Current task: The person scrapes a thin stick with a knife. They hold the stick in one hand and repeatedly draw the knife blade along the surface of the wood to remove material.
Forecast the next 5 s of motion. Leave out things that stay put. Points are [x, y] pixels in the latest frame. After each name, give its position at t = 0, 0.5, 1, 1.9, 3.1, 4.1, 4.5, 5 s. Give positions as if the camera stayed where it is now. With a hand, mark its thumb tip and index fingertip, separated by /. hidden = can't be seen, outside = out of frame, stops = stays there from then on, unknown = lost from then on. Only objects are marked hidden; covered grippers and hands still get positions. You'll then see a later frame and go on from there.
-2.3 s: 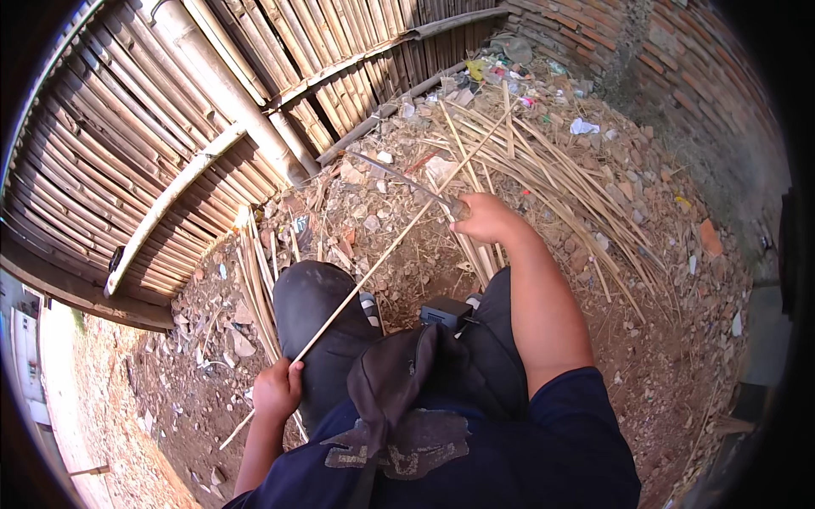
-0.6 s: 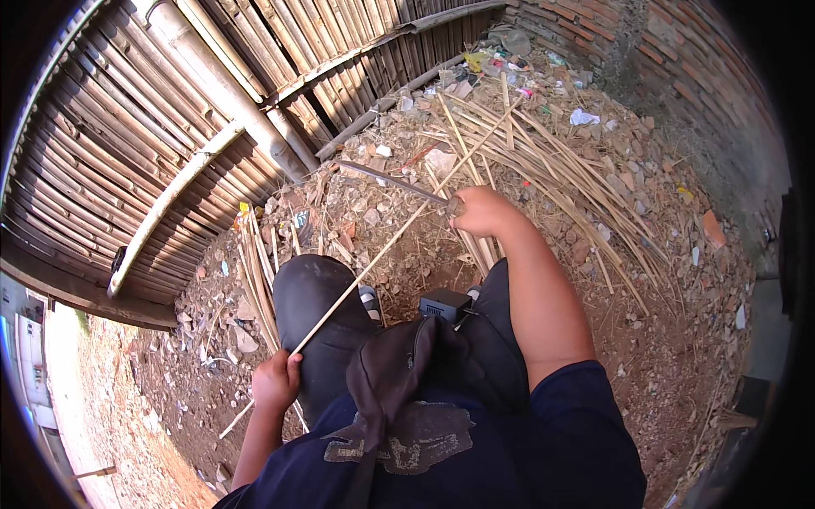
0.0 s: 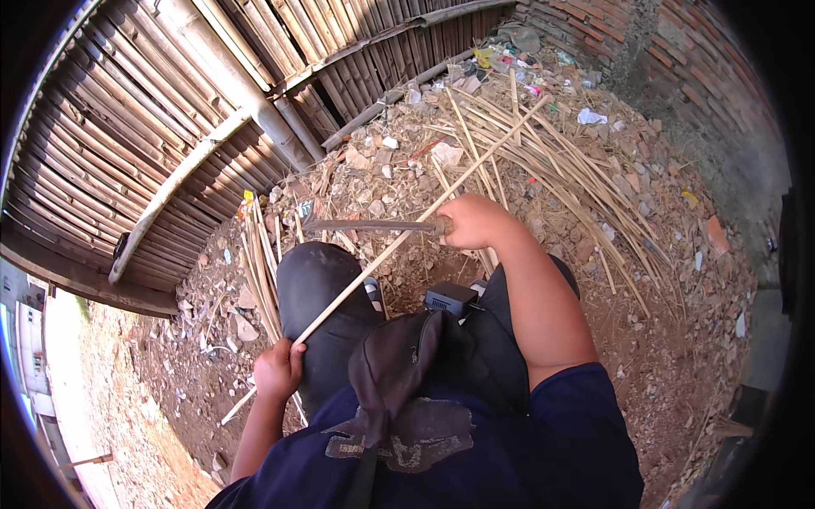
long-bladed knife: [386, 225] [383, 208] [428, 165] [382, 218] [407, 188] [438, 170] [427, 170] [441, 156]
right hand: [450, 241]/[449, 224] [447, 244]/[443, 220] [456, 223]/[456, 204] [447, 242]/[442, 217] [454, 231]/[454, 210] [470, 210]/[479, 187] [465, 212]/[473, 189] [473, 202]/[489, 181]

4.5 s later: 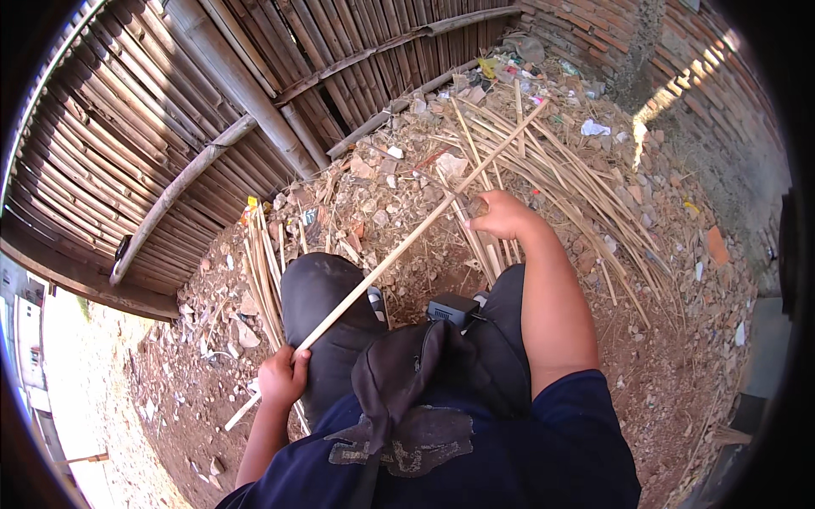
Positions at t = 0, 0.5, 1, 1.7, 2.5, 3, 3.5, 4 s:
long-bladed knife: [430, 182] [444, 168] [443, 168] [393, 220] [417, 194] [431, 178] [415, 187] [413, 187]
left hand: [307, 351]/[293, 364] [307, 351]/[292, 363] [304, 351]/[291, 364] [289, 364]/[280, 376] [298, 364]/[285, 375] [299, 358]/[287, 368] stops
right hand: [468, 224]/[476, 201] [476, 214]/[491, 193] [478, 217]/[487, 193] [457, 249]/[453, 217] [468, 230]/[476, 205] [470, 227]/[480, 203] [464, 230]/[471, 210] [465, 228]/[470, 200]

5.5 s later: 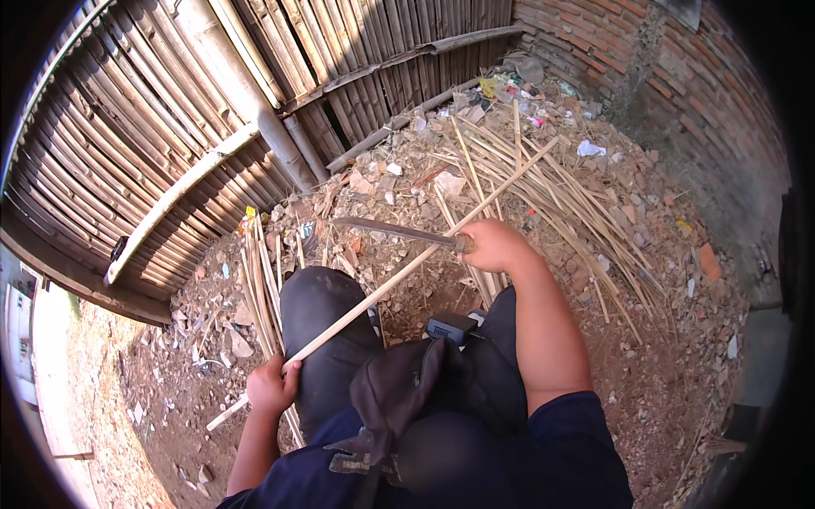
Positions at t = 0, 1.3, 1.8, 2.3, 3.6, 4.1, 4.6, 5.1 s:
long-bladed knife: [407, 233] [460, 174] [436, 191] [421, 204] [437, 193] [434, 196] [439, 194] [432, 197]
right hand: [463, 259]/[463, 234] [490, 231]/[500, 218] [480, 243]/[487, 224] [469, 248]/[476, 225] [475, 241]/[484, 218] [473, 244]/[481, 225] stops

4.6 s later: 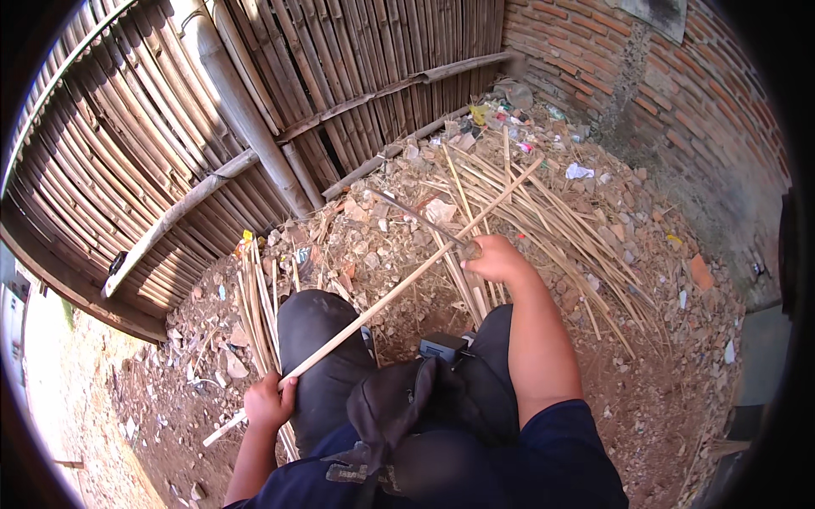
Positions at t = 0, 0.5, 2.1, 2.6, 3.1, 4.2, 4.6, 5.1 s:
thin bamboo stick: [379, 304] [377, 304] [380, 300] [377, 300] [379, 293] [362, 302] stops
long-bladed knife: [424, 221] [417, 224] [407, 234] [400, 242] [403, 231] [397, 240] [385, 266] [393, 240]
left hand: [293, 378]/[278, 388] [291, 380]/[276, 388] [289, 377]/[275, 387] [290, 378]/[276, 386] [291, 383]/[273, 390] [291, 393]/[281, 398] [294, 392]/[284, 404] [298, 393]/[287, 405]
right hand: [462, 267]/[469, 247] [460, 270]/[466, 249] [455, 276]/[457, 255] [456, 274]/[458, 253] [457, 270]/[464, 249] [448, 274]/[452, 258] [437, 288]/[438, 269] [437, 285]/[440, 268]

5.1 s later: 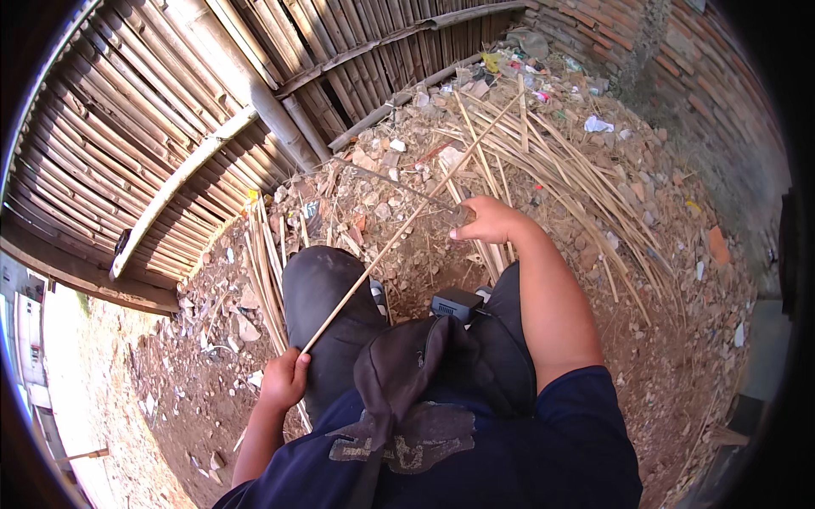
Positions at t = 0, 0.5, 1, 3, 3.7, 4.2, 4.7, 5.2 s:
long-bladed knife: [405, 188] [410, 183] [436, 172] [412, 191] [400, 216] [396, 218] [393, 223] [390, 222]
right hand: [453, 237]/[456, 219] [449, 235]/[455, 214] [468, 223]/[475, 200] [469, 229]/[473, 206] [459, 242]/[462, 216] [457, 244]/[460, 222] stops

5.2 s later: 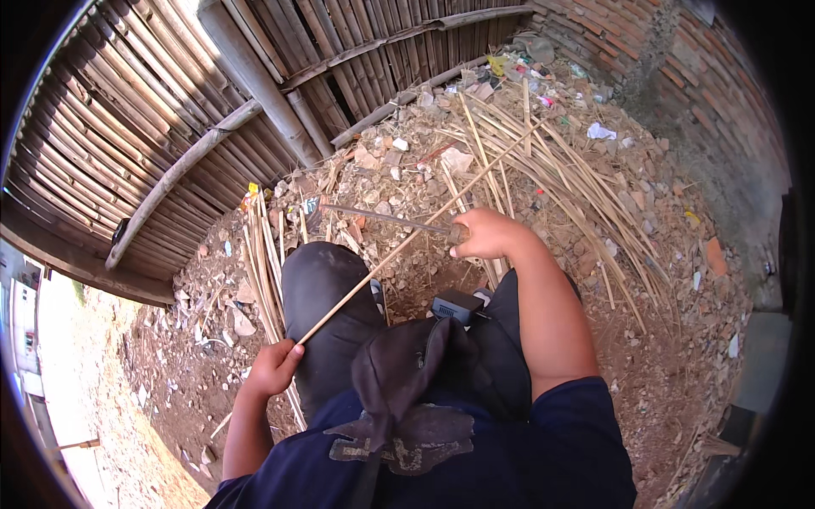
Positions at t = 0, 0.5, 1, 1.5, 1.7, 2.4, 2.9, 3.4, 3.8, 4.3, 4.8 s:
long-bladed knife: [396, 220] [404, 209] [407, 209] [416, 196] [465, 163] [411, 203] [412, 203] [433, 183] [415, 203] stops
right hand: [460, 251]/[464, 218] [466, 246]/[471, 223] [470, 244]/[473, 214] [472, 239]/[476, 206] [488, 217]/[501, 195] [469, 239]/[477, 211] [468, 245]/[471, 218] [479, 230]/[486, 207] [471, 238]/[477, 218] stops

